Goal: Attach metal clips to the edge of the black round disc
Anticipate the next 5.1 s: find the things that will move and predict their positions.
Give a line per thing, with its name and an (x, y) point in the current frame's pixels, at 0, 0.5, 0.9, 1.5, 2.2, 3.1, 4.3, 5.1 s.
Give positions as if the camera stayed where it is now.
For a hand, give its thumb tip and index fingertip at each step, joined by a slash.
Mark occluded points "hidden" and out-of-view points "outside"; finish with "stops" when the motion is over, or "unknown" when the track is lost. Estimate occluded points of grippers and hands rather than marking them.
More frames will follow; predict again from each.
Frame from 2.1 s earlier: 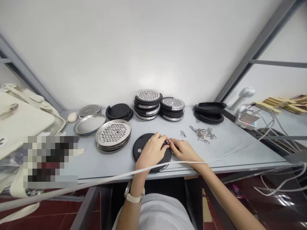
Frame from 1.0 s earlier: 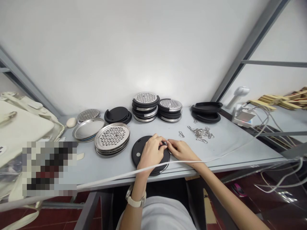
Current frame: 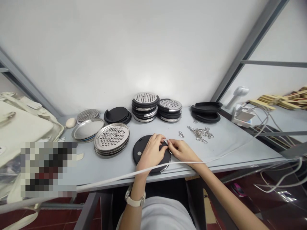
small metal clip: (166, 142) (167, 142) (167, 142) (167, 142) (176, 142) (166, 142) stops
right hand: (167, 142)/(171, 151) (167, 142)/(168, 149) (168, 142)/(168, 150) (168, 143)/(170, 150) (176, 137)/(180, 144) (167, 141)/(167, 146) (168, 141)/(167, 147) (169, 142)/(171, 148)

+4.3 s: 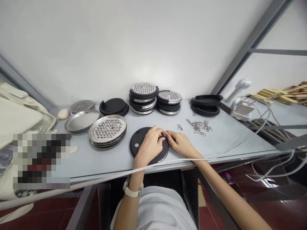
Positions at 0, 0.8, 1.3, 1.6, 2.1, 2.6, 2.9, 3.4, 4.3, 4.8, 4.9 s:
right hand: (166, 134)/(165, 140) (166, 134)/(168, 141) (170, 131)/(173, 138) (169, 131)/(172, 138) (167, 134)/(171, 141) (167, 134)/(168, 141) (167, 135)/(168, 141) (166, 136)/(167, 142) (166, 136)/(168, 144) (166, 136)/(166, 142) (166, 136)/(166, 142)

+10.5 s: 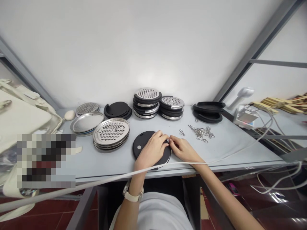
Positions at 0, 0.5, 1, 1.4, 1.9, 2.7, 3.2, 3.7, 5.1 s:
left hand: (167, 143)/(171, 142) (165, 140)/(169, 142) (167, 145)/(170, 143) (167, 144)/(174, 136) (166, 143)/(174, 135) (168, 143)/(172, 143) stops

